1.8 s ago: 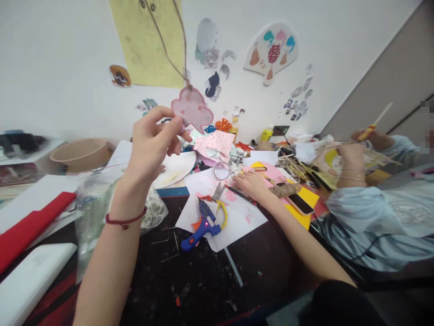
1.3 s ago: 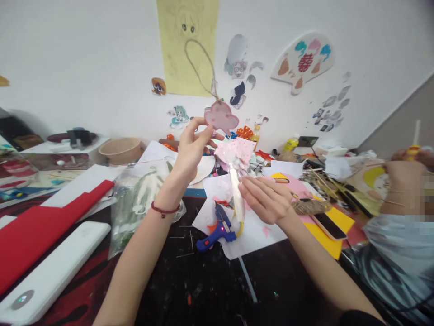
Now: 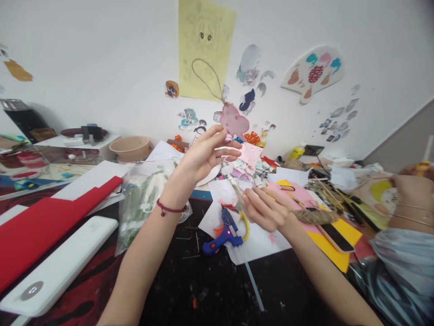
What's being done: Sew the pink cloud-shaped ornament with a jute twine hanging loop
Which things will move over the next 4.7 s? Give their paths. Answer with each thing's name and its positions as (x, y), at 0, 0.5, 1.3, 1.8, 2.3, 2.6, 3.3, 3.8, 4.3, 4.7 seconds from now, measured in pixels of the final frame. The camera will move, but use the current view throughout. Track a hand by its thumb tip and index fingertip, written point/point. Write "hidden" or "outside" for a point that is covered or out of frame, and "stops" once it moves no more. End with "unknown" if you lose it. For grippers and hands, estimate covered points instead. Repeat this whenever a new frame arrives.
pink cloud ornament with twine loop: (233, 120) (227, 106) (202, 98) (212, 108) (225, 111) (231, 119) (227, 116) (224, 119) (221, 119) (223, 123)
cream tassel with cord: (240, 196) (231, 189) (244, 180) (254, 182) (253, 182) (253, 184) (252, 179) (257, 180) (259, 177) (259, 148)
small pink bell: (229, 138) (227, 125) (207, 114) (213, 123) (221, 130) (227, 137) (238, 138) (257, 131) (249, 134) (245, 139)
left hand: (232, 131)/(229, 136) (223, 115)/(225, 121) (205, 106)/(208, 110) (209, 115)/(211, 123) (222, 119)/(219, 131) (227, 128)/(223, 131) (226, 127)/(222, 132) (219, 125)/(214, 129) (216, 123)/(210, 127) (220, 124)/(214, 127)
right hand: (244, 200)/(246, 209) (246, 194)/(239, 188) (221, 150)/(212, 154) (232, 146)/(225, 153) (242, 135)/(236, 144) (227, 146)/(234, 143) (236, 143)/(238, 136) (263, 128)/(245, 136) (247, 137)/(245, 133) (244, 145)/(245, 136)

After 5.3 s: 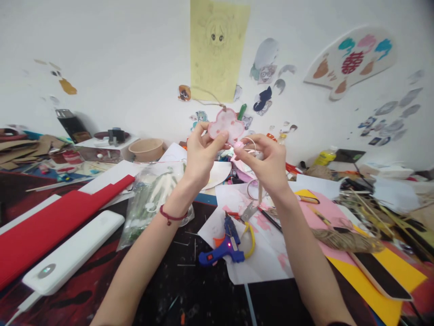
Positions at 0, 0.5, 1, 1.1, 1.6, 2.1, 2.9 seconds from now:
pink cloud ornament with twine loop: (227, 125) (226, 125) (226, 125) (226, 126) (224, 129) (221, 130) (229, 148)
cream tassel with cord: (260, 190) (244, 203) (240, 197) (240, 197) (242, 195) (246, 196) (265, 193)
small pink bell: (239, 146) (227, 149) (233, 143) (233, 145) (232, 145) (231, 147) (242, 144)
left hand: (232, 130)/(220, 132) (230, 128)/(220, 135) (232, 128)/(224, 143) (233, 130)/(223, 145) (235, 139)/(226, 144) (230, 140)/(221, 145) (233, 151)/(228, 159)
right hand: (234, 149)/(239, 146) (227, 148)/(225, 154) (232, 143)/(231, 143) (233, 143)/(232, 144) (231, 143)/(230, 143) (229, 147)/(229, 145) (240, 143)/(242, 142)

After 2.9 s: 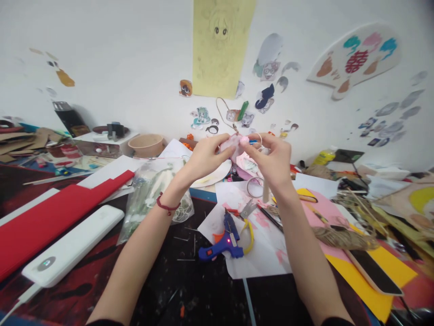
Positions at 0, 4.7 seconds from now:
pink cloud ornament with twine loop: (231, 145) (214, 123)
cream tassel with cord: (266, 190) (250, 185)
small pink bell: (244, 141) (222, 140)
left hand: (235, 148)/(229, 155) (226, 139)/(222, 129)
right hand: (243, 140)/(244, 139) (241, 144)/(229, 149)

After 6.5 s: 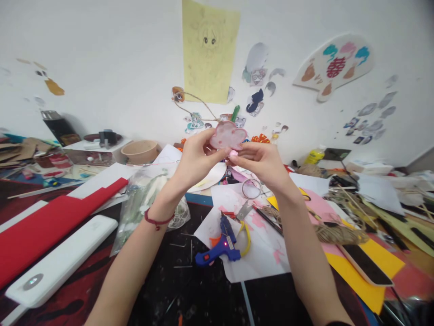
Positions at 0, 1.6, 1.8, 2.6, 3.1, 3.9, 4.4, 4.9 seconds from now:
pink cloud ornament with twine loop: (229, 137) (221, 136) (224, 138) (220, 129) (221, 125) (239, 134) (213, 113) (209, 118)
cream tassel with cord: hidden (285, 213) (283, 213) (268, 216) (238, 207) (234, 196) (203, 207) (194, 211)
small pink bell: (233, 155) hidden hidden (322, 129) (264, 125) (250, 131) (242, 133) (225, 149)
left hand: (234, 149)/(231, 141) (226, 144)/(214, 154) (229, 146)/(217, 158) (228, 135)/(222, 146) (232, 139)/(225, 144) (243, 140)/(240, 149) (215, 120)/(219, 134) (216, 120)/(213, 140)
right hand: (229, 161)/(229, 151) (270, 190)/(272, 188) unknown

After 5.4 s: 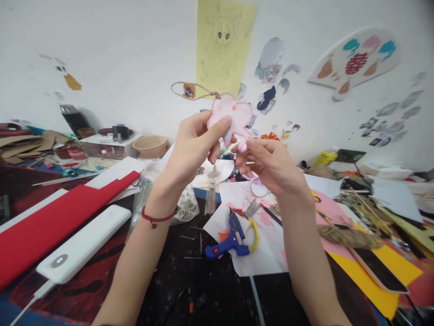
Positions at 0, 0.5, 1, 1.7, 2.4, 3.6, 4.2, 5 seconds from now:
pink cloud ornament with twine loop: (231, 115) (248, 122) (255, 123) (255, 126) (256, 126) (218, 95) (224, 101) (253, 121)
cream tassel with cord: (210, 199) (221, 191) (226, 195) (227, 193) (227, 195) (215, 188) (211, 191) (235, 185)
small pink bell: (242, 147) (250, 146) (254, 145) (251, 147) (252, 148) (284, 128) (262, 133) hidden
left hand: (238, 117)/(228, 138) (262, 133)/(245, 146) (267, 140)/(250, 150) (261, 140)/(250, 146) (268, 141)/(246, 154) (229, 106)/(222, 127) (232, 113)/(223, 129) (247, 130)/(254, 132)
right hand: (248, 138)/(238, 154) (257, 131)/(243, 153) (265, 131)/(248, 152) (257, 139)/(246, 152) (255, 142)/(248, 151) (283, 128)/(273, 130) (260, 133)/(259, 134) (249, 137)/(236, 149)

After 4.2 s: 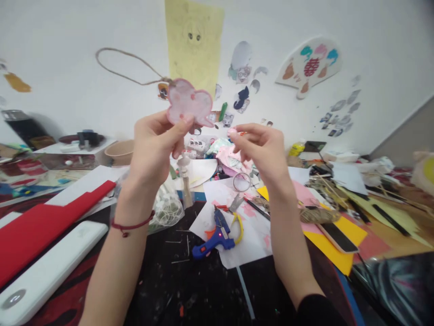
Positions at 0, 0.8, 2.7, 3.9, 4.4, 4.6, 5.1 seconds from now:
pink cloud ornament with twine loop: (190, 104) (222, 122) (191, 103) (211, 117) stops
cream tassel with cord: (187, 192) (211, 184) (195, 194) (210, 197) stops
small pink bell: (232, 132) hidden (226, 143) (229, 140) hidden hidden hidden
left hand: (200, 115)/(194, 131) (217, 131)/(224, 132) (196, 119)/(197, 122) (211, 131)/(209, 138) (216, 132)/(200, 147) stops
right hand: (229, 133)/(230, 133) (219, 138)/(210, 149) (222, 147)/(223, 143) (226, 141)/(222, 137) (219, 144)/(218, 141) (219, 144)/(216, 142) (213, 147)/(212, 144)

